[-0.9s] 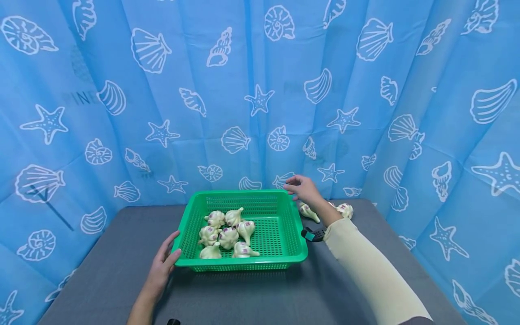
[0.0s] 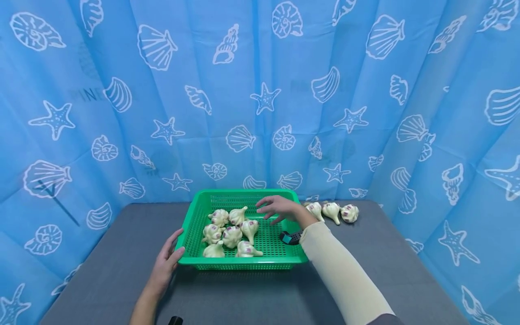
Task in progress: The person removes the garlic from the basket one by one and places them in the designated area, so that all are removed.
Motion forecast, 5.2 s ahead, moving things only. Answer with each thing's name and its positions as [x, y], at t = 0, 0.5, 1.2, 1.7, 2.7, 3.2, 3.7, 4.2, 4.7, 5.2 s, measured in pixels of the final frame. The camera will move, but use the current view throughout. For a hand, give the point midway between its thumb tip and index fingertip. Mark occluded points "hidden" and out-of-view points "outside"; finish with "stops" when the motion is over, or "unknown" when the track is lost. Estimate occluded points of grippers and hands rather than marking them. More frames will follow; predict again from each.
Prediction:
white garlic bulb with purple streaks: [250, 229] [250, 229] [248, 230] [249, 232] [266, 212] [287, 203] [316, 200] [322, 214] [318, 224] [318, 227]
right hand: [262, 209] [256, 215] [248, 227] [249, 230] [267, 210] [290, 200] [323, 197] [329, 210] [322, 219] [322, 221]

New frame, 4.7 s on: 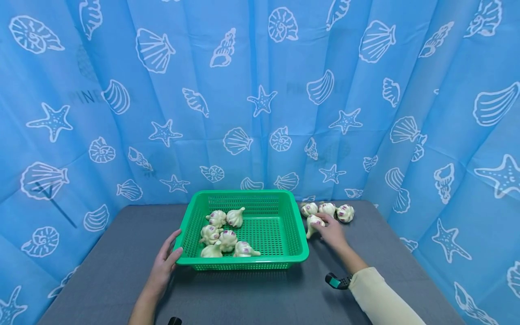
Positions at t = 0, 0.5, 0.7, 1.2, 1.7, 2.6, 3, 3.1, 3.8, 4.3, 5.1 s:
right hand: [319, 219] [319, 221] [321, 221] [322, 221] [325, 207] [293, 178] [274, 186] [269, 189] [245, 206] [245, 211] [254, 214]

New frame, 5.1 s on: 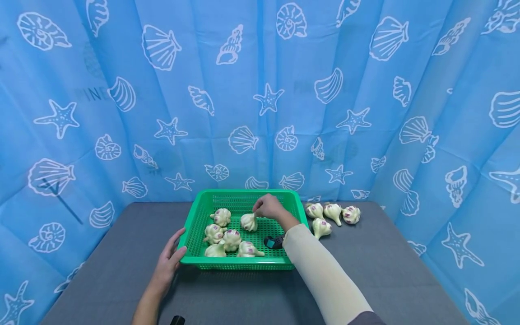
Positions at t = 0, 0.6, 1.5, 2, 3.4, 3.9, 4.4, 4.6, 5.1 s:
white garlic bulb: [249, 222] [248, 223] [253, 224] [259, 215] [309, 214] [333, 225] [342, 237] stops
right hand: [259, 213] [252, 220] [255, 223] [260, 215] [313, 210] [337, 221] [346, 233] [350, 236] [351, 233]

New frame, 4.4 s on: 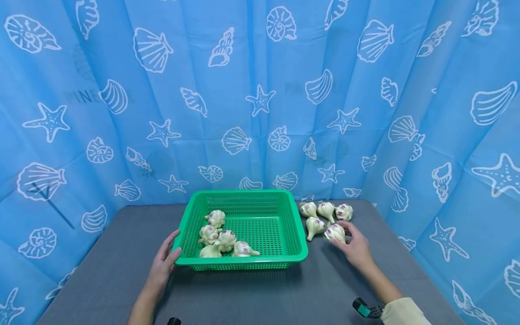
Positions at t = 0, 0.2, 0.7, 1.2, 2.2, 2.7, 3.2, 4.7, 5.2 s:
right hand: [339, 230] [342, 233] [344, 230] [344, 227] [346, 223] [339, 204] [313, 186] [245, 234] [242, 245]

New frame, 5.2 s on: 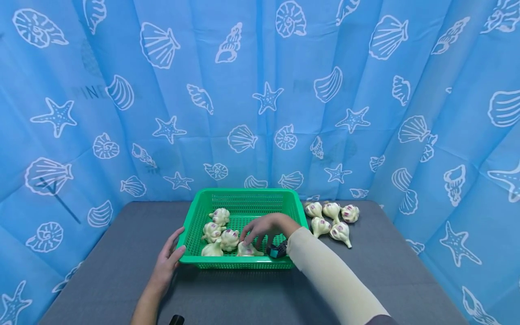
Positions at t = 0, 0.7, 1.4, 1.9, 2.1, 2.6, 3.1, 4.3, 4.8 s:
white garlic bulb with purple streaks: [247, 249] [251, 249] [258, 232] [273, 210] [281, 204] [308, 198] [333, 207] [361, 228] [361, 231]
right hand: [247, 244] [252, 251] [259, 230] [276, 206] [285, 199] [312, 193] [337, 203] [366, 225] [366, 228]

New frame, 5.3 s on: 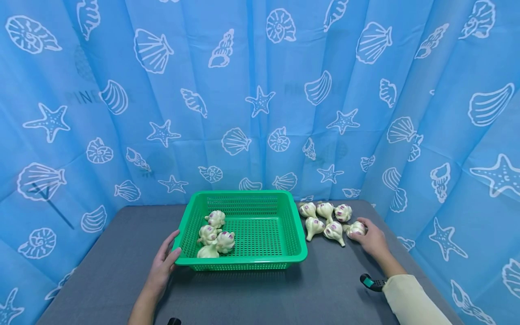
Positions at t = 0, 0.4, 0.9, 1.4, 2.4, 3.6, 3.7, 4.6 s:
knobbly white and purple garlic bulb: [225, 242] [225, 242] [225, 242] [225, 242] [225, 242] [225, 242] [225, 242] [236, 251]
right hand: [359, 227] [360, 223] [355, 204] [340, 189] [280, 186] [232, 225] [230, 228] [237, 252]

